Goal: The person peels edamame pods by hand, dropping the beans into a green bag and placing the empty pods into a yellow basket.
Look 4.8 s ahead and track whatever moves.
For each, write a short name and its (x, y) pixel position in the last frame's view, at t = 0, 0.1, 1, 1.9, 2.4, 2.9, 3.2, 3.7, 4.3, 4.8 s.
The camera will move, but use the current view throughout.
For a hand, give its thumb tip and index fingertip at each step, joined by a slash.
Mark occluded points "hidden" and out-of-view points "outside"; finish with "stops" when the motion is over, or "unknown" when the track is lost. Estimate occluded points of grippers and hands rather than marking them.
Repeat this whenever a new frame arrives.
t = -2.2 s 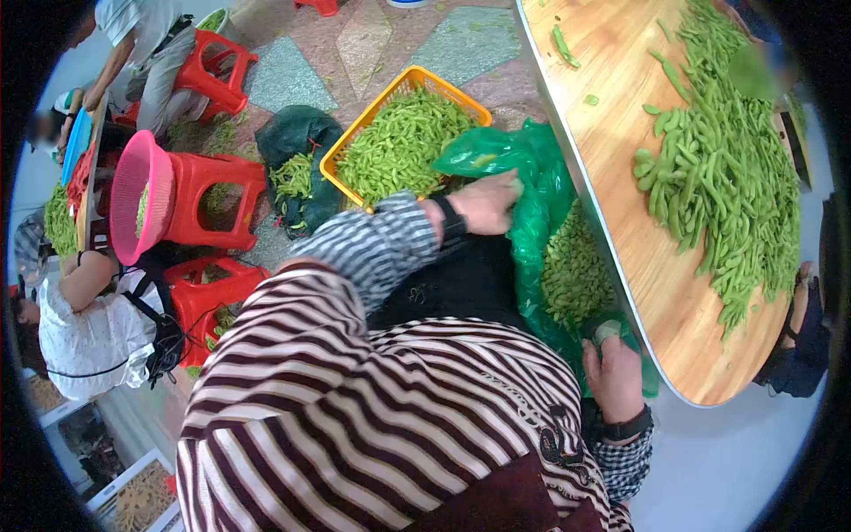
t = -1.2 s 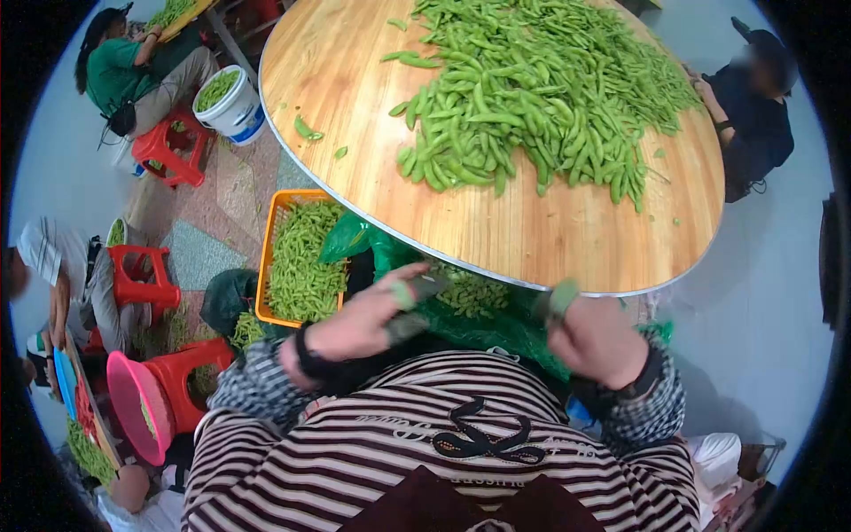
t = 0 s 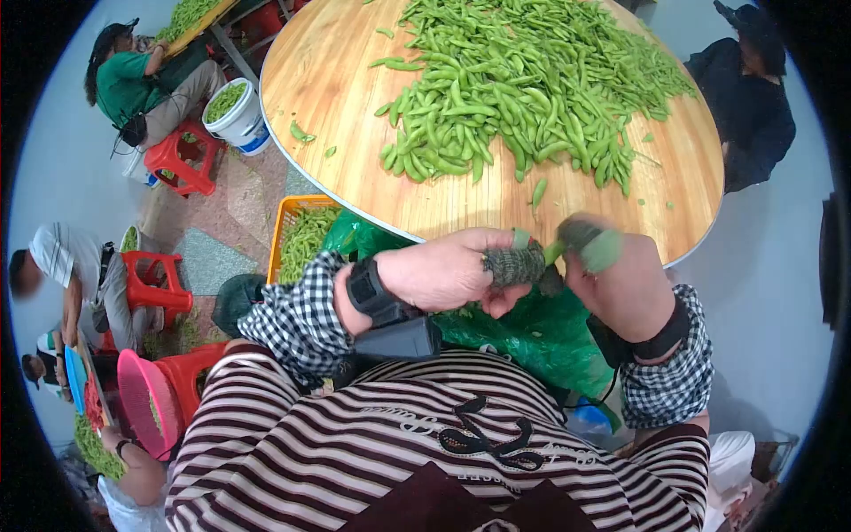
small red-handled knife: hidden hidden hidden (549, 338) (537, 334) (539, 296) (543, 304) (551, 317) (560, 334) (548, 349)
green edamame pod: (553, 251) (546, 229) (537, 267) (524, 282) (522, 265) (506, 280) (486, 298) (488, 311) (537, 301) (519, 323)
left hand: (530, 272)/(534, 285) (525, 259)/(535, 269) (510, 291)/(515, 287) (493, 277)/(501, 297) (513, 293)/(503, 303) (494, 310)/(502, 297) (462, 318)/(469, 305) (476, 309)/(496, 293) (500, 322)/(508, 321) (503, 334)/(514, 328)
right hand: (574, 257)/(570, 228) (590, 242)/(590, 219) (536, 276)/(524, 260) (533, 294)/(518, 277) (531, 279)/(518, 271) (512, 293)/(532, 265) (502, 296)/(513, 280) (490, 321)/(496, 305) (555, 296)/(551, 277) (519, 316)/(506, 318)

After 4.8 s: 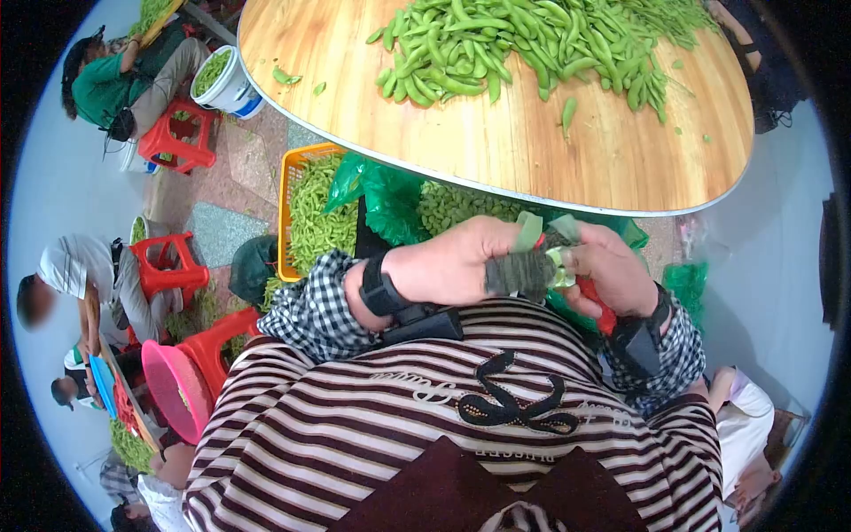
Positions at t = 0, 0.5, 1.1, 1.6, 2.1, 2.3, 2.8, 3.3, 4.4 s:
small red-handled knife: (594, 299) hidden hidden (609, 200) (590, 229) (590, 238) (589, 246) (564, 263) hidden
green edamame pod: (560, 269) (513, 266) hidden hidden hidden hidden hidden hidden hidden
green edamame pod: (568, 113) (568, 113) (568, 113) (569, 127) (550, 157) (549, 167) (558, 187) (541, 190) (378, 208)
left hand: (542, 283)/(554, 274) (499, 257)/(509, 262) (293, 235)/(289, 229) (461, 200)/(479, 179) (541, 197)/(547, 211) (539, 209)/(543, 208) (512, 227)/(525, 203) (517, 220)/(515, 197) (380, 236)/(364, 232)
right hand: (559, 259)/(543, 262) (529, 269)/(535, 267) (589, 109)/(605, 103) (581, 138)/(581, 103) (580, 177)/(556, 151) (579, 194)/(553, 176) (573, 204)/(546, 186) (546, 209)/(531, 203) (540, 255)/(542, 246)

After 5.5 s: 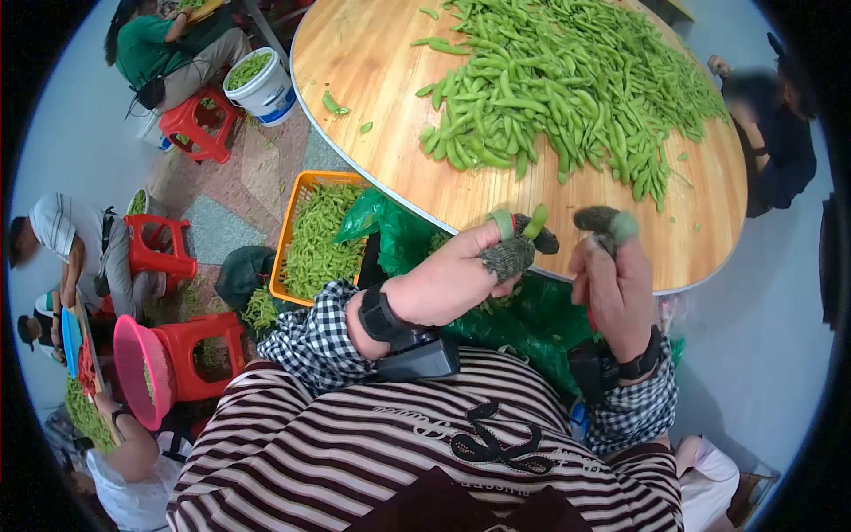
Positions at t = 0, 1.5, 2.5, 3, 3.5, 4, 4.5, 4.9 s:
small red-handled knife: hidden (554, 321) (549, 308) hidden hidden hidden hidden (583, 319)
green edamame pod: (536, 222) (544, 267) (506, 300) (511, 311) (542, 289) (372, 244) hidden hidden
green edamame pod: hidden hidden hidden hidden hidden hidden (531, 284) (546, 260)
left hand: (529, 250)/(545, 248) (522, 300)/(518, 283) (487, 320)/(483, 320) (506, 307)/(524, 293) (528, 302)/(543, 274) (354, 259)/(368, 233) (447, 295)/(466, 291) (530, 293)/(530, 305)
right hand: (596, 249)/(582, 222) (549, 278)/(539, 270) (533, 301)/(542, 290) (515, 318)/(527, 309) (559, 289)/(565, 266) (627, 185)/(628, 151) (559, 289)/(544, 255) (579, 277)/(567, 267)

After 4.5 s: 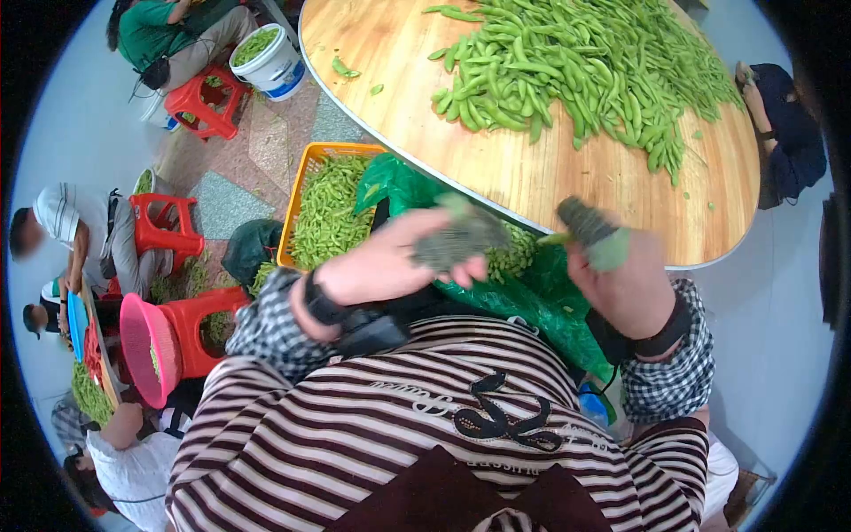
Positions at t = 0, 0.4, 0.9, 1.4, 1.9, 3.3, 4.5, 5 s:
small red-handled knife: hidden (605, 280) (586, 292) (575, 296) (576, 267) hidden hidden (622, 242)
green edamame pod: (553, 239) (568, 216) (563, 238) (559, 238) (550, 235) (542, 254) hidden hidden
left hand: (469, 246)/(487, 245) (552, 249)/(551, 263) (531, 262)/(530, 250) (548, 262)/(551, 243) (536, 255)/(534, 258) (536, 261)/(556, 245) (322, 220)/(317, 189) (567, 260)/(568, 249)
right hand: (581, 247)/(567, 210) (600, 237)/(588, 226) (575, 252)/(560, 236) (565, 250)/(556, 240) (553, 254)/(551, 241) (563, 256)/(574, 243) (662, 154)/(671, 148) (593, 239)/(597, 203)

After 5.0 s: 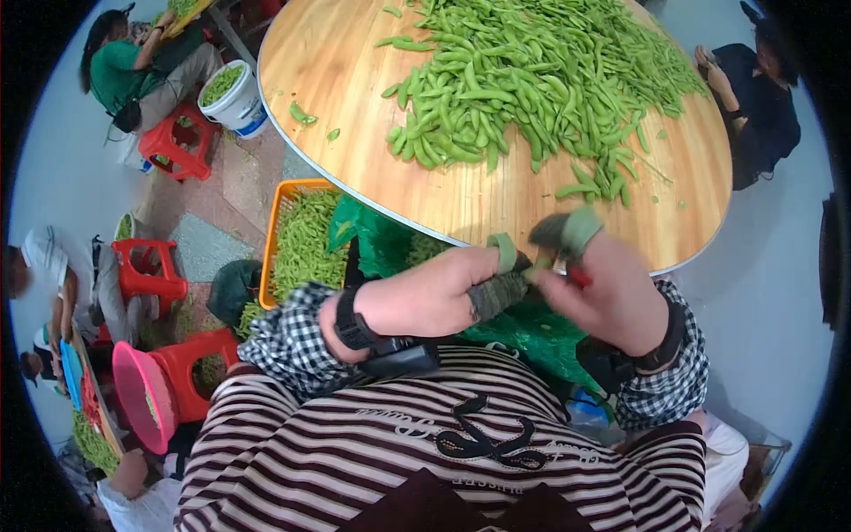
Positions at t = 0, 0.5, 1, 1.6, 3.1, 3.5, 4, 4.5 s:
small red-handled knife: (577, 275) (552, 317) (547, 322) (544, 326) (531, 296) hidden hidden hidden
green edamame pod: (539, 269) (516, 258) (520, 262) (524, 282) (492, 299) (489, 310) (498, 306) (492, 290)
left hand: (521, 300)/(523, 287) (509, 286)/(506, 286) (508, 300)/(516, 285) (495, 306)/(498, 319) (475, 317)/(479, 320) (470, 326)/(474, 319) (445, 321)/(464, 306) (461, 305)/(474, 281)
right hand: (547, 276)/(549, 239) (535, 274)/(522, 266) (536, 284)/(519, 269) (530, 295)/(509, 275) (506, 296)/(501, 279) (508, 303)/(498, 290) (504, 304)/(499, 295) (504, 284)/(501, 277)

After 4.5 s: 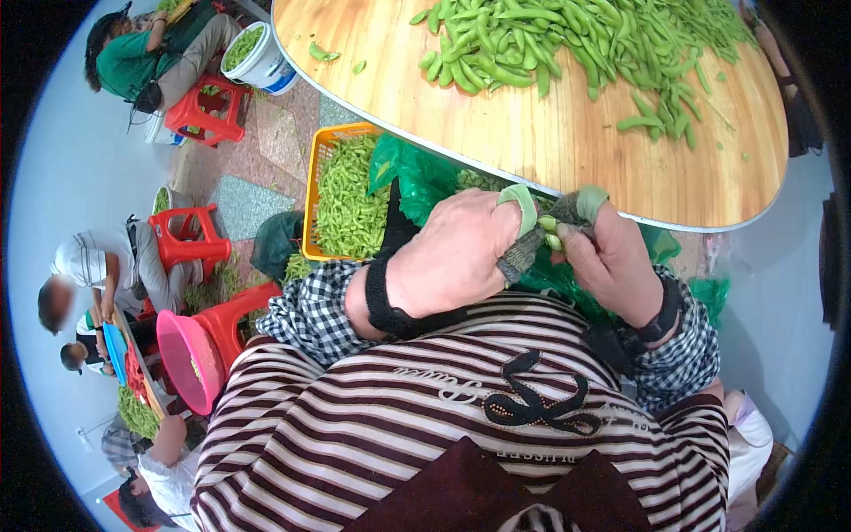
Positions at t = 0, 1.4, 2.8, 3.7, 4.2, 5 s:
small red-handled knife: hidden (620, 259) (613, 249) (602, 267) (583, 277) (586, 260)
green edamame pod: (549, 233) (453, 231) hidden hidden hidden hidden
green edamame pod: (638, 122) (638, 122) (570, 172) (583, 203) (569, 192) (548, 238)
left hand: (514, 250)/(529, 222) (423, 242)/(434, 214) (559, 215)/(554, 213) (538, 224)/(565, 235) (541, 214)/(546, 230) (528, 257)/(531, 241)
right hand: (563, 227)/(560, 218) (611, 272)/(609, 245) (605, 188)/(584, 168) (589, 217)/(573, 201) (571, 215)/(560, 204) (559, 255)/(568, 236)

